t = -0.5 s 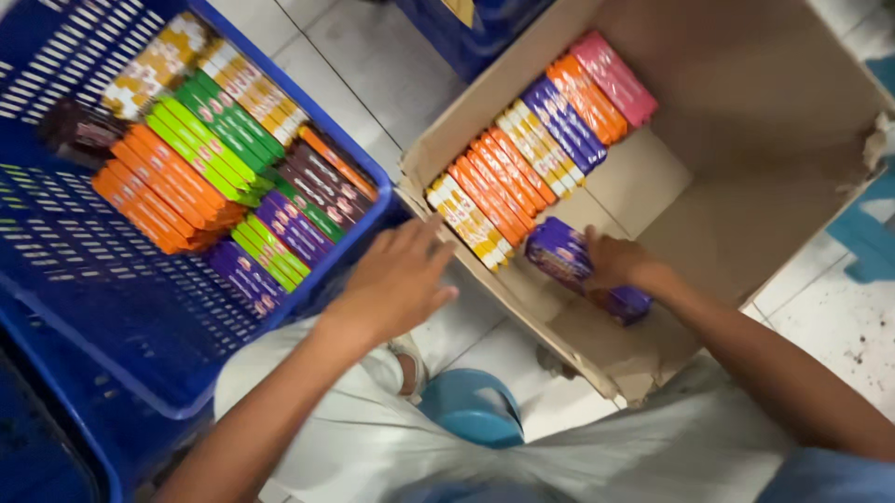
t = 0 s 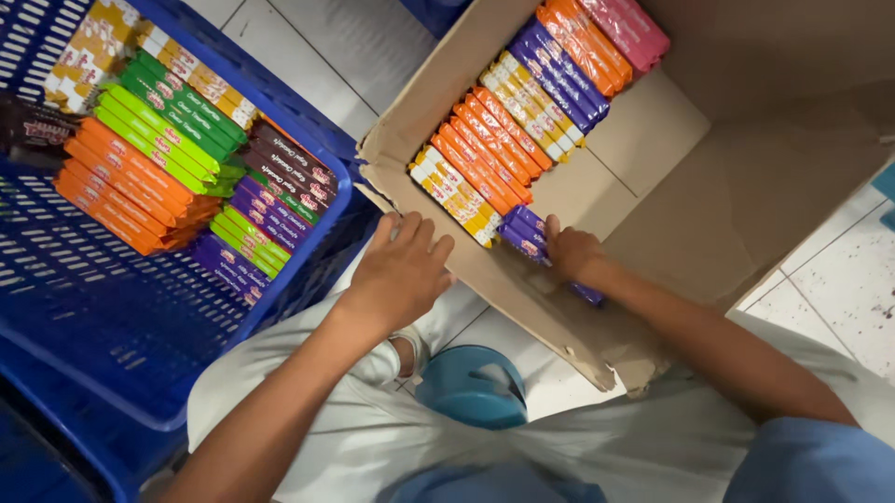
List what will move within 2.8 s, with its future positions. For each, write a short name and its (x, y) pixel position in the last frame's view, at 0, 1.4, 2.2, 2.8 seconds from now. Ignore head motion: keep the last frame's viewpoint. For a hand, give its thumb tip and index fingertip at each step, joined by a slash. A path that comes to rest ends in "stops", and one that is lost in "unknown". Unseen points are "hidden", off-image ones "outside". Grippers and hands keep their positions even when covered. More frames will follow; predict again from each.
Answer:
right hand: (553, 274)/(558, 226) (543, 279)/(547, 240) (542, 276)/(544, 240) (558, 265)/(549, 219)

